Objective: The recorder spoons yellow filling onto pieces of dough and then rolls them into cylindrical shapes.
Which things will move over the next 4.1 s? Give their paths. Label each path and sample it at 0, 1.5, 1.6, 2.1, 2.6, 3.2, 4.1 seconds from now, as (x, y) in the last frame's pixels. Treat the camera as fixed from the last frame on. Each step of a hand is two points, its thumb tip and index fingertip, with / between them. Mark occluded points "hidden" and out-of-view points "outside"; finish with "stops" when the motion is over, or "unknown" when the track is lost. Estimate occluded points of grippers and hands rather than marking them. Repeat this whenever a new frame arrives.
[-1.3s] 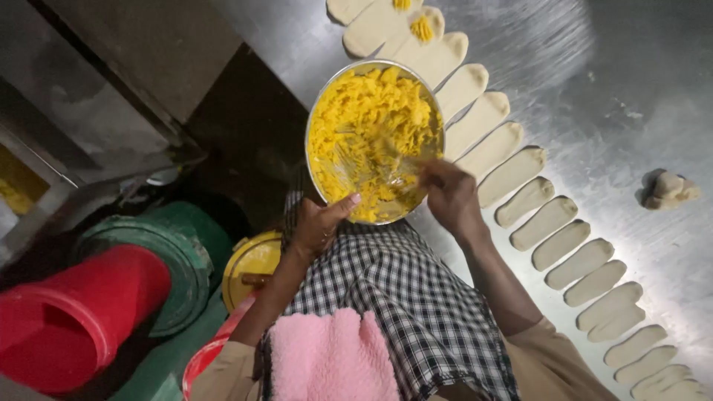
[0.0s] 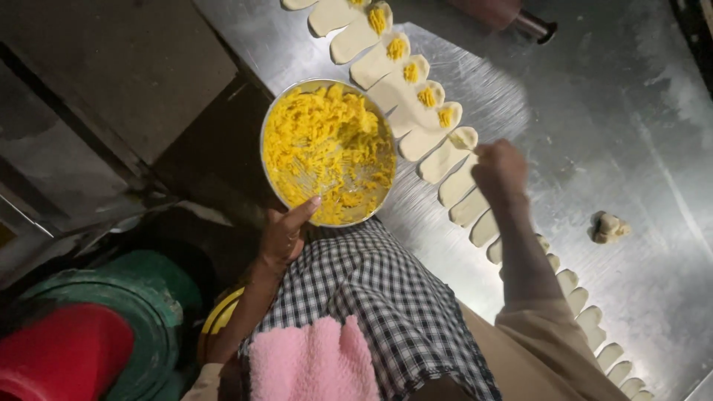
steel bowl of yellow filling: (328, 153) (358, 162) (365, 163) (427, 209) (456, 243) (451, 243) (411, 208)
metal fork: (470, 148) (480, 158) (477, 159) (476, 214) (495, 264) (470, 257) (513, 198)
left hand: (315, 206)/(316, 197) (339, 216)/(346, 203) (347, 218)/(354, 206) (411, 254)/(405, 234) (436, 302)/(443, 290) (439, 292)/(433, 277) (398, 251)/(394, 235)
right hand: (483, 166)/(478, 153) (490, 175)/(486, 164) (493, 180)/(486, 167) (503, 238)/(489, 219) (514, 282)/(505, 267) (493, 272)/(482, 260) (525, 219)/(520, 203)

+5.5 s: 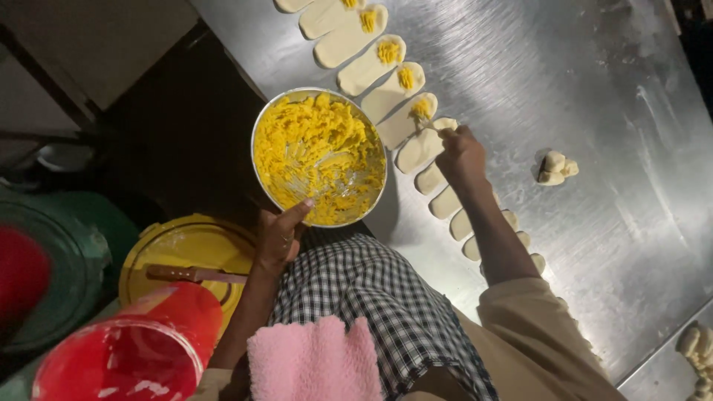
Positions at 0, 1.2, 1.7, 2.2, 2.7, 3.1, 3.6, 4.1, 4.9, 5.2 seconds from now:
steel bowl of yellow filling: (320, 157) (344, 194) (341, 183) (310, 187) (313, 191) (323, 196) (373, 216) (362, 231) (360, 248) (366, 226)
metal fork: (432, 126) (428, 180) (377, 204) (435, 120) (451, 138) (460, 156) (391, 197) (467, 211) (492, 194) (491, 204)
left hand: (309, 203)/(299, 178) (332, 244)/(331, 237) (330, 228)/(323, 206) (304, 232)/(299, 214) (307, 236)/(298, 213) (316, 241)/(312, 220) (355, 261)/(351, 234) (351, 278)/(347, 262) (352, 296)/(347, 277) (349, 290)/(353, 268)
right hand: (455, 145)/(445, 131) (456, 197)/(446, 185) (402, 213)/(390, 205) (452, 136)/(443, 126) (472, 149)/(468, 147) (482, 175)/(474, 165) (417, 220)/(401, 202) (487, 232)/(481, 221) (508, 211)/(501, 198) (503, 231)/(500, 216)

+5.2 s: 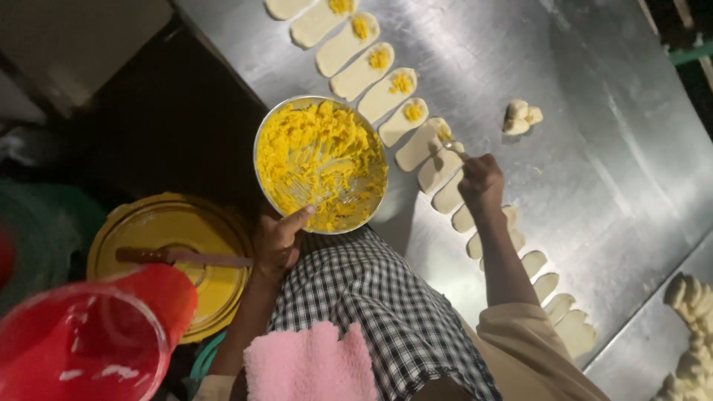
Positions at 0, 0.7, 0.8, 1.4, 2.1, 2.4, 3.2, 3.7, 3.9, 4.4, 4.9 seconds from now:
steel bowl of yellow filling: (321, 165) (365, 157) (366, 159) (325, 146) (375, 195) (418, 229) (413, 249) (408, 242) (387, 236) (383, 238) (380, 238)
metal fork: (455, 149) (378, 146) (378, 160) (458, 157) (442, 201) (420, 217) (414, 244) (417, 251) (453, 236) (472, 177) (479, 196)
left hand: (306, 231)/(310, 210) (341, 195)/(338, 166) (342, 195)/(340, 169) (315, 206)/(317, 189) (363, 245)/(359, 225) (401, 273)/(390, 241) (397, 291)/(386, 261) (393, 282)/(380, 250) (378, 277)/(364, 248) (373, 281)/(365, 254) (371, 280)/(363, 256)
right hand: (470, 176)/(464, 159) (398, 166)/(390, 157) (404, 168)/(397, 159) (471, 176)/(469, 165) (467, 215)/(452, 203) (445, 234)/(431, 219) (438, 252)/(425, 245) (443, 258)/(434, 252) (479, 251)/(469, 241) (487, 193)/(480, 182) (498, 210)/(489, 198)

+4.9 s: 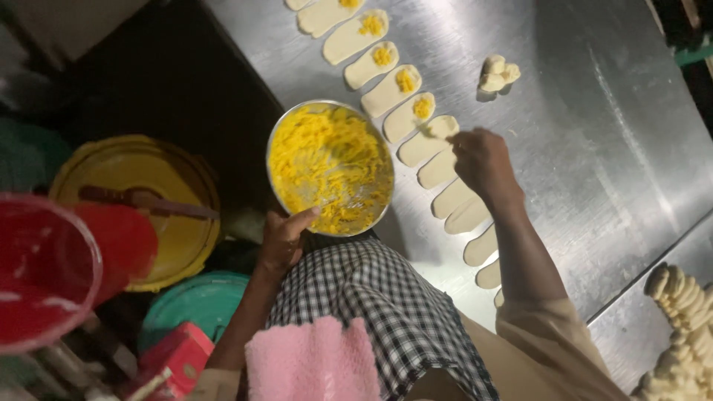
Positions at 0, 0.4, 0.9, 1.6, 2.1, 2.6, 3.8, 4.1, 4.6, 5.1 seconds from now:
steel bowl of yellow filling: (331, 168) (369, 177) (364, 187) (346, 199) (380, 186) (382, 165) (446, 238) (447, 254) (453, 246) (406, 221)
metal fork: (441, 136) (388, 162) (430, 187) (470, 156) (395, 170) (433, 187) (464, 222) (458, 254) (461, 241) (504, 213)
left hand: (316, 211)/(312, 188) (347, 218)/(340, 189) (347, 226)/(339, 199) (331, 242)/(333, 223) (354, 219)/(351, 187) (355, 197)/(355, 173) (421, 278)/(409, 241) (423, 291)/(413, 256) (425, 281)/(418, 248) (389, 261)/(379, 226)
right hand: (460, 152)/(451, 139) (414, 182)/(401, 166) (452, 207)/(443, 197) (482, 178)/(475, 161) (418, 194)/(407, 175) (461, 207)/(454, 195) (488, 254)/(478, 233) (484, 265)/(475, 250) (483, 255)/(476, 242) (514, 236)/(514, 221)

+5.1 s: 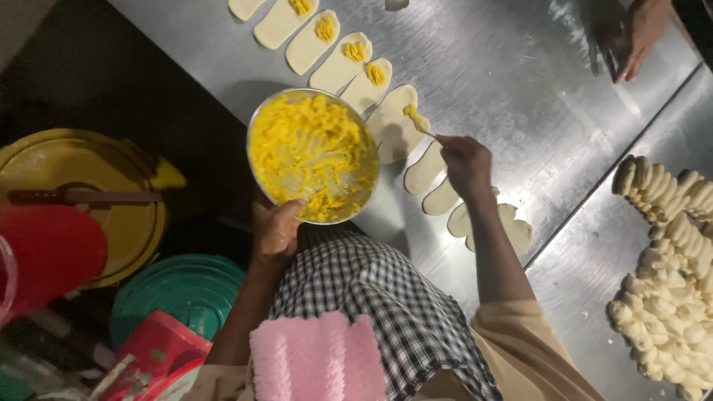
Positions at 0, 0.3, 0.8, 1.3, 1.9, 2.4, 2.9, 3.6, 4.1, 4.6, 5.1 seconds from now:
steel bowl of yellow filling: (313, 156) (308, 162) (349, 183) (383, 206) (342, 224) (345, 218) (367, 193) (367, 172) (333, 163) (383, 192) (435, 232)
metal fork: (427, 131) (412, 115) (385, 171) (395, 206) (456, 160) (432, 145) (394, 175) (424, 185) (455, 169) (452, 194) (431, 223)
left hand: (303, 201)/(286, 167) (297, 209)/(279, 174) (328, 229)/(317, 198) (359, 246)/(349, 214) (331, 272)/(318, 241) (333, 265)/(319, 231) (341, 231)/(334, 198) (341, 213)/(332, 181) (321, 212)/(307, 174) (360, 236)/(348, 207) (406, 272)/(400, 228)
right hand: (443, 153)/(438, 138) (429, 136)/(420, 121) (420, 187)/(402, 171) (418, 217)/(405, 208) (477, 179)/(466, 165) (452, 166)/(442, 150) (421, 192)/(410, 177) (451, 206)/(442, 195) (471, 191)/(463, 178) (481, 216)/(468, 199) (456, 235)/(441, 222)

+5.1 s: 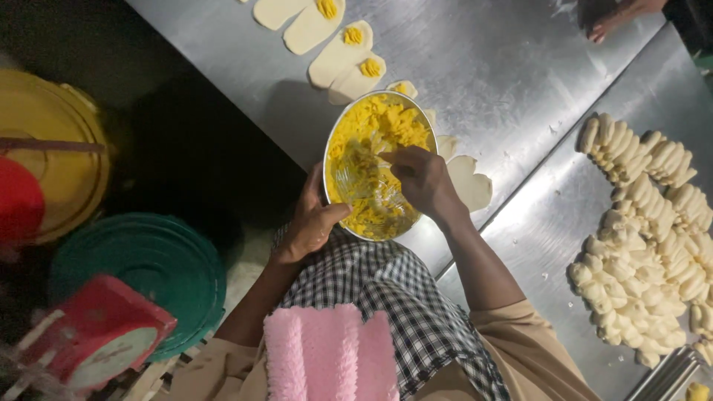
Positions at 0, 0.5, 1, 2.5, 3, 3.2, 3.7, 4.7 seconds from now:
steel bowl of yellow filling: (380, 165) (369, 173) (337, 192) (398, 195) (354, 184) (355, 187) (388, 198) (366, 187)
metal fork: (377, 157) (453, 184) (439, 144) (396, 207) (466, 174) (460, 166) (432, 200) (489, 195)
left hand: (346, 207)/(344, 162) (346, 217)/(336, 184) (328, 240)/(306, 208) (371, 236)/(363, 201) (340, 231)/(327, 197) (340, 233)/(327, 202) (362, 242)/(353, 204) (349, 234)/(338, 199)
right hand: (404, 171)/(387, 156) (480, 207)/(470, 195) (458, 166)/(448, 152) (423, 222)/(409, 212) (486, 197)/(479, 181) (476, 189)/(465, 171) (461, 216)/(447, 202) (506, 218)/(502, 203)

